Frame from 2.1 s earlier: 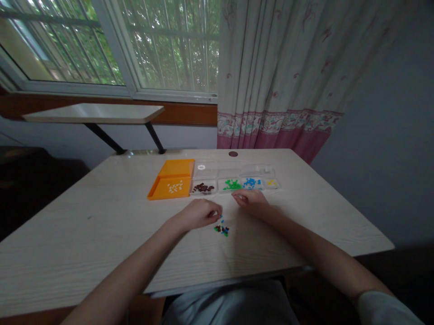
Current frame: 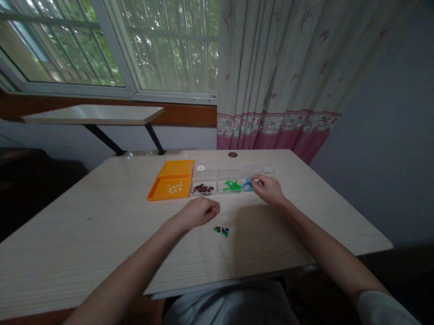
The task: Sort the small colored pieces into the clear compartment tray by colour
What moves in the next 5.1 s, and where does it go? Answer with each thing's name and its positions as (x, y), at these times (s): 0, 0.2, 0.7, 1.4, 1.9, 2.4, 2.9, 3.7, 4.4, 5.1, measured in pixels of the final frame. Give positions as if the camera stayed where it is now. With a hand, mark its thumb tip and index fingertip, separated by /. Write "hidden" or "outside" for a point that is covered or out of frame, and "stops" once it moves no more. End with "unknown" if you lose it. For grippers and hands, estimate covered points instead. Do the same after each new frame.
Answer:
small blue piece: (217, 215) (217, 214) (218, 214) (225, 209) (226, 208) (238, 196) (252, 182) hidden hidden hidden
small white piece: hidden hidden hidden hidden hidden hidden hidden (225, 203) (226, 202) (215, 191)
left hand: (214, 212)/(215, 216) (212, 213)/(217, 214) (214, 214)/(216, 216) (220, 211)/(223, 211) (220, 211)/(221, 213) (217, 222)/(215, 225) (217, 214)/(218, 218) (229, 202)/(226, 207) (226, 205)/(226, 204) (212, 193)/(212, 191)
right hand: (251, 181)/(251, 181) (253, 181)/(252, 181) (241, 194)/(238, 193) (229, 212)/(226, 210) (230, 210)/(228, 210) (239, 196)/(238, 195) (253, 182)/(252, 182) (230, 206)/(228, 205) (230, 205)/(229, 204) (228, 223)/(222, 224)

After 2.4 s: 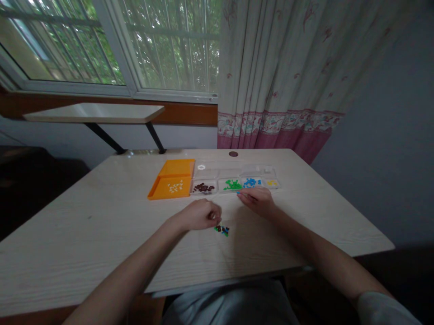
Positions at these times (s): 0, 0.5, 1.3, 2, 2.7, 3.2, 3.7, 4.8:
small blue piece: (239, 195) (253, 182) hidden hidden hidden hidden hidden hidden
small white piece: hidden hidden (226, 202) (226, 202) (216, 190) (176, 186) hidden hidden
left hand: (218, 221)/(215, 224) (218, 214)/(218, 217) (229, 202)/(227, 206) (227, 204)/(226, 203) (213, 192)/(212, 190) (175, 188)/(174, 187) (199, 190)/(203, 189) (213, 195)/(214, 193)
right hand: (240, 195)/(238, 194) (254, 182)/(253, 181) (231, 205)/(229, 204) (231, 204)/(229, 203) (228, 223)/(222, 223) (229, 221)/(224, 223) (228, 214)/(228, 213) (235, 227)/(230, 226)

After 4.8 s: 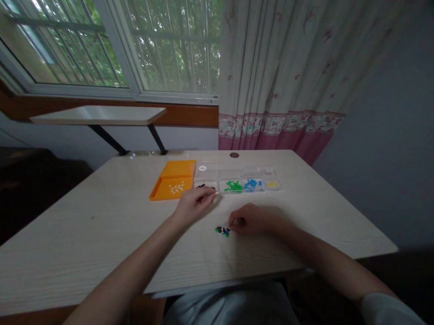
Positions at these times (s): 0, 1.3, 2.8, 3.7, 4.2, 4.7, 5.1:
small brown piece: (229, 227) (227, 209) (200, 185) hidden hidden hidden hidden
small blue piece: hidden (228, 230) (228, 230) (227, 214) (226, 212) (237, 200) (238, 197)
left hand: (214, 196)/(215, 194) (209, 196)/(211, 195) (200, 187)/(198, 185) (219, 212)/(223, 212) (222, 213)/(226, 211) (220, 223)/(215, 224) (222, 229)/(218, 227)
right hand: (236, 228)/(231, 227) (230, 209)/(230, 211) (235, 231)/(228, 230) (231, 216)/(229, 215) (230, 214)/(229, 211) (238, 202)/(238, 201) (240, 199)/(240, 198)

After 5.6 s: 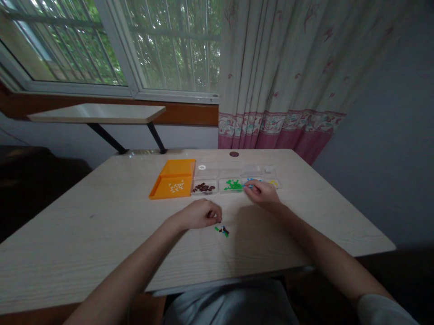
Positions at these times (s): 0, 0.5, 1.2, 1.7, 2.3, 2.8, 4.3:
small blue piece: (244, 187) (253, 181) hidden hidden hidden hidden hidden
small brown piece: hidden (220, 224) (220, 220) (225, 211) (227, 206) (215, 189) hidden
small brown piece: hidden hidden (218, 225) (218, 225) (218, 225) (217, 225) (227, 206)
left hand: (217, 222)/(218, 223) (219, 224)/(219, 223) (215, 220)/(218, 221) (222, 213)/(223, 214) (224, 209)/(224, 209) (212, 193)/(213, 192) (224, 208)/(227, 206)
right hand: (246, 188)/(245, 187) (254, 181)/(253, 181) (237, 204)/(235, 204) (229, 214)/(227, 213) (231, 210)/(228, 210) (230, 224)/(218, 224) (228, 207)/(229, 210)

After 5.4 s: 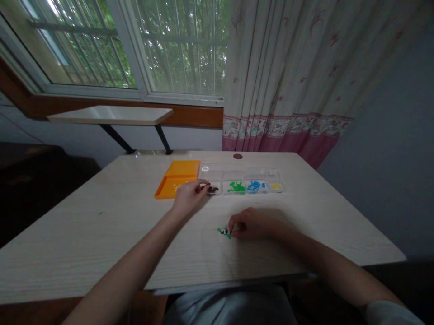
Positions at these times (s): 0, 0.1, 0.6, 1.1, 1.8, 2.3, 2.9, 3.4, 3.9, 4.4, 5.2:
small brown piece: (229, 232) (230, 231) (231, 222) (232, 211) (216, 189) (215, 188) hidden hidden hidden hidden hidden
small brown piece: hidden hidden hidden hidden hidden (225, 226) (228, 221) (229, 215) (231, 208) (219, 193) (218, 192)
left hand: (208, 187)/(208, 186) (205, 187)/(204, 186) (202, 189)/(203, 187) (227, 211)/(230, 210) (213, 192)/(214, 191) (211, 189)/(211, 189) (207, 189)/(207, 188) (210, 195)/(212, 193) (229, 212)/(229, 213) (216, 197)/(218, 194) (215, 195)/(217, 192)
right hand: (237, 235)/(231, 232) (238, 234)/(232, 231) (238, 223)/(234, 222) (236, 213)/(234, 211) (229, 234)/(226, 227) (230, 228)/(224, 227) (233, 221)/(228, 221) (234, 216)/(229, 216) (235, 210)/(230, 208) (228, 231)/(223, 224) (229, 227)/(224, 222)

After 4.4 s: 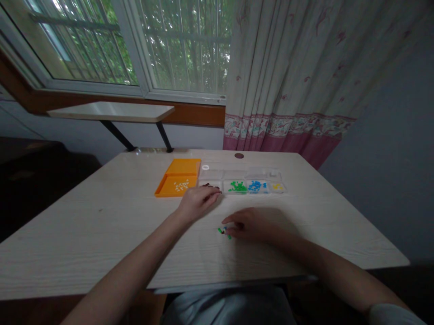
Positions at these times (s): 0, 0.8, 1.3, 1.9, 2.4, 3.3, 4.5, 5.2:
small white piece: (226, 228) (227, 223) (226, 214) (232, 208) (229, 207) (207, 184) hidden hidden
small brown piece: (223, 232) (223, 232) (223, 232) (223, 232) (223, 232) (226, 224) (231, 213) (227, 206)
left hand: (217, 196)/(219, 193) (216, 194)/(218, 191) (205, 186)/(203, 186) (219, 206)/(224, 205) (224, 208)/(226, 208) (205, 188)/(206, 187) (213, 199)/(214, 200) (223, 208)/(226, 206)
right hand: (229, 230)/(224, 224) (230, 227)/(225, 222) (234, 217)/(226, 216) (234, 209)/(232, 210) (234, 210)/(233, 211) (232, 224)/(227, 225) (235, 214)/(233, 215) (232, 219)/(232, 214)

